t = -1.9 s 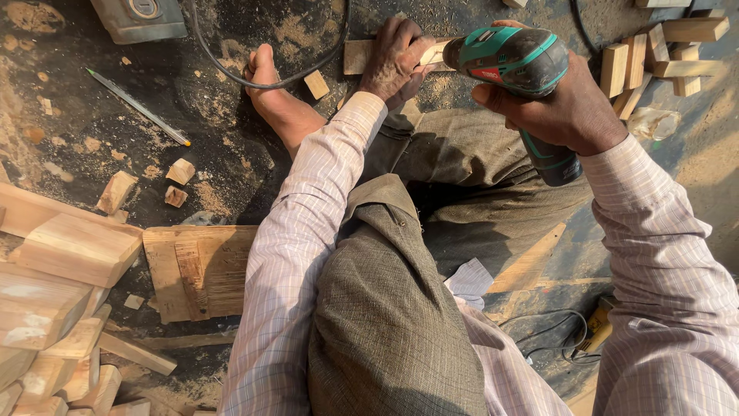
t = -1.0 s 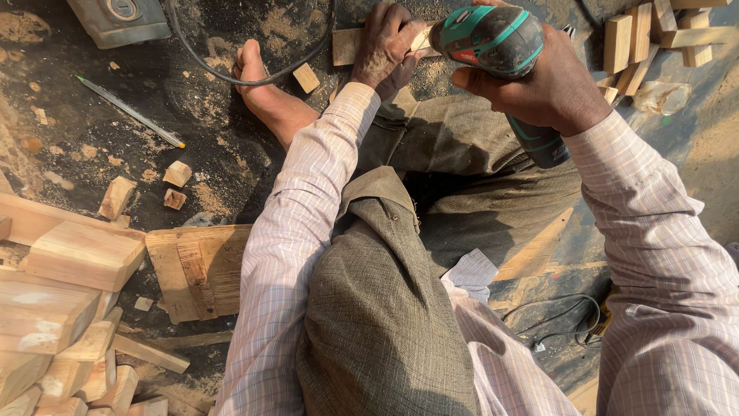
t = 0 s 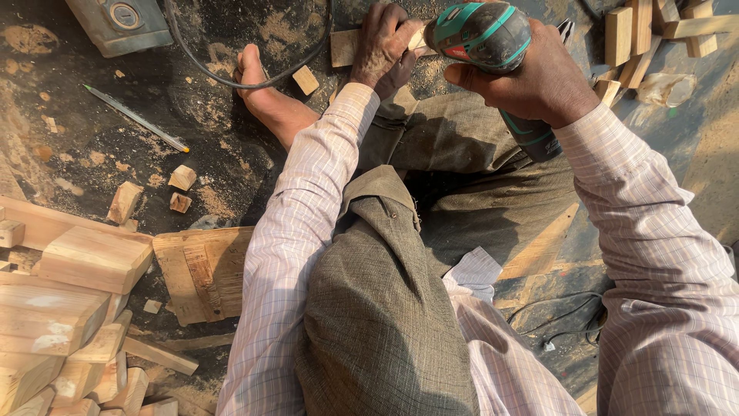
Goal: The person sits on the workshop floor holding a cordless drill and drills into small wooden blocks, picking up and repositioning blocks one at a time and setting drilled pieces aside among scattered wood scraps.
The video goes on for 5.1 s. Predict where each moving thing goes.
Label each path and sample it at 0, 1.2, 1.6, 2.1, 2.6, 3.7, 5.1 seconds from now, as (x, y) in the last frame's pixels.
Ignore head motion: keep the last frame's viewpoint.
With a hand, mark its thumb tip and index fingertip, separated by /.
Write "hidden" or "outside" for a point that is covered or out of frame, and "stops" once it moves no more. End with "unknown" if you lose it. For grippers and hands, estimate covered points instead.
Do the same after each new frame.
teal cordless drill: (483, 39) outside hidden (605, 137) (587, 126) (555, 125) outside
small wooden block: (416, 39) outside outside outside hidden outside hidden
small wooden block: (641, 25) (641, 25) (641, 25) (641, 25) (641, 25) outside outside
left hand: (418, 48)/(425, 18) outside outside outside outside outside outside
right hand: (448, 78)/(462, 43) outside unknown

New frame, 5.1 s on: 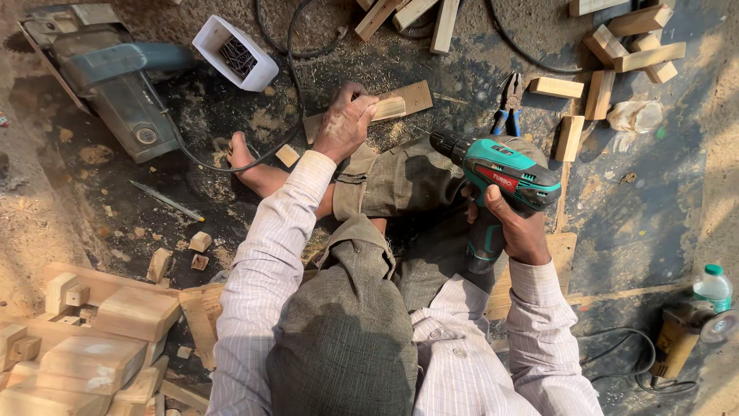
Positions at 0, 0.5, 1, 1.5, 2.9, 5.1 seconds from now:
teal cordless drill: (506, 171) (474, 118) (464, 109) (462, 104) (437, 102) hidden
small wooden block: (385, 110) (391, 100) (394, 99) (395, 99) (387, 108) hidden
left hand: (375, 111)/(376, 100) (389, 116)/(387, 92) (392, 116)/(390, 90) (394, 115)/(393, 88) (390, 118)/(387, 93) unknown
right hand: (491, 190)/(482, 168) (449, 143)/(462, 95) (440, 135)/(450, 84) (437, 133)/(447, 79) (420, 144)/(419, 102) unknown

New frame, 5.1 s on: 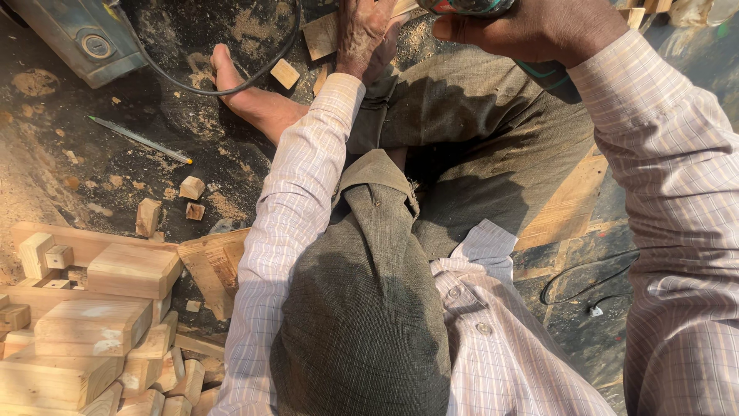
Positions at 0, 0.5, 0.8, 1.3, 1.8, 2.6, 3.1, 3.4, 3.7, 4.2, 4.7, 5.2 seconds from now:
teal cordless drill: hidden (471, 9) (471, 5) outside outside outside outside outside outside outside outside outside
small wooden block: hidden (402, 8) (401, 9) (410, 2) outside outside outside outside outside outside outside outside

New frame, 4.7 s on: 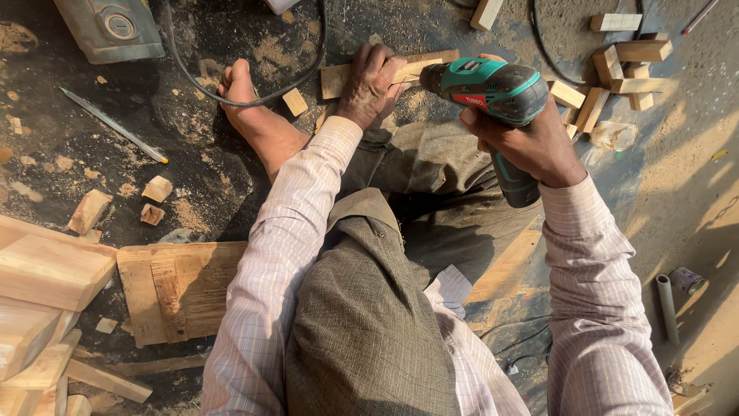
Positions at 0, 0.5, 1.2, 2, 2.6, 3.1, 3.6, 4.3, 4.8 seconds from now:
teal cordless drill: (491, 89) (481, 85) (473, 80) (475, 76) (472, 76) (462, 82) (458, 83) (449, 85) (452, 80)
small wooden block: (412, 72) (407, 72) (401, 71) (407, 71) (405, 72) (402, 74) stops
left hand: (405, 86)/(403, 59) (405, 85)/(405, 58) (398, 83)/(400, 59) (405, 79)/(405, 59) (413, 75)/(408, 52) (406, 79)/(405, 58) (401, 80)/(402, 59) (389, 84)/(398, 61) (396, 84)/(399, 58)
right hand: (463, 116)/(472, 65) (453, 115)/(465, 55) (443, 116)/(450, 59) (450, 112)/(456, 65) (441, 111)/(451, 77) (434, 120)/(444, 87) (430, 120)/(446, 78) (416, 117)/(433, 81) (419, 114)/(434, 51)

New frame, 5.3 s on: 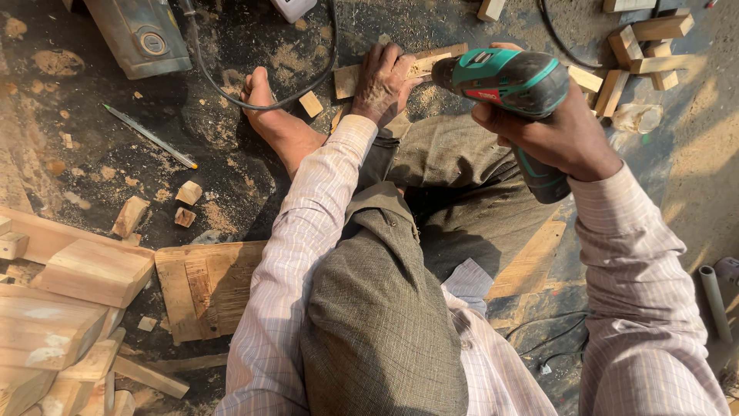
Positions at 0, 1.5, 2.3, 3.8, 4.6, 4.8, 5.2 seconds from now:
teal cordless drill: (508, 83) (481, 70) (462, 72) (556, 214) (560, 258) (560, 257) (559, 229)
small wooden block: (425, 67) (415, 72) (407, 71) outside stops
small wooden block: (584, 79) (584, 79) (584, 79) (584, 79) (553, 80) (560, 84) (619, 25)
left hand: (418, 82)/(411, 58) (418, 82)/(412, 58) (413, 84)/(412, 57) (460, 11)/outside (525, 89)/(536, 70) (535, 96)/(532, 86) outside/(552, 27)
right hand: (477, 114)/(487, 50) (454, 102)/(459, 47) (431, 108)/(443, 62) (563, 226)/(533, 202) (572, 270)/(538, 241) (571, 268)/(537, 239) (568, 243)/(533, 213)

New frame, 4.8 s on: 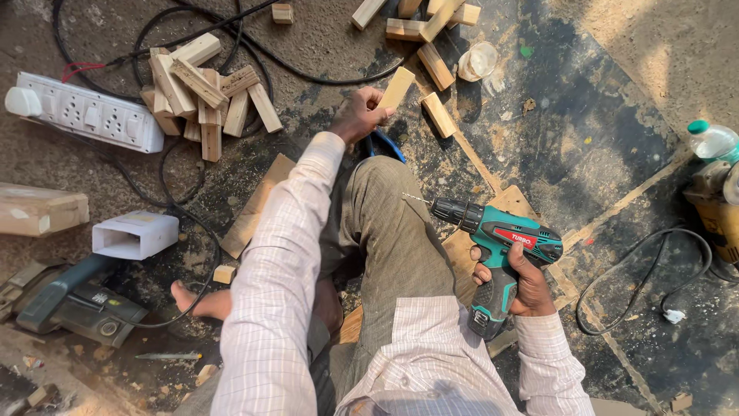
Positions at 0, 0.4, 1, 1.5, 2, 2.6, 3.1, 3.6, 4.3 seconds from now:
teal cordless drill: (510, 236) (474, 221) (413, 211) (376, 220) (351, 211) (271, 190) (263, 189) (258, 184) (256, 183)
small wooden block: (395, 91) (251, 149) (247, 210) (261, 197) (252, 199) (260, 192) (258, 191) (260, 191) (266, 190)
left hand: (390, 113)/(384, 107) (236, 137)/(261, 147) (251, 208)/(264, 196) (262, 197)/(274, 191) (275, 200)/(257, 189) (283, 192)/(265, 179) (282, 194)/(263, 179) (284, 193)/(264, 179) (289, 190)/(270, 176)
right hand: (521, 245)/(484, 230) (484, 233)/(447, 220) (416, 225)/(399, 211) (373, 234)/(363, 220) (346, 231)/(343, 208) (269, 221)/(258, 175) (260, 221)/(247, 175) (263, 219)/(243, 176) (263, 220)/(239, 176)

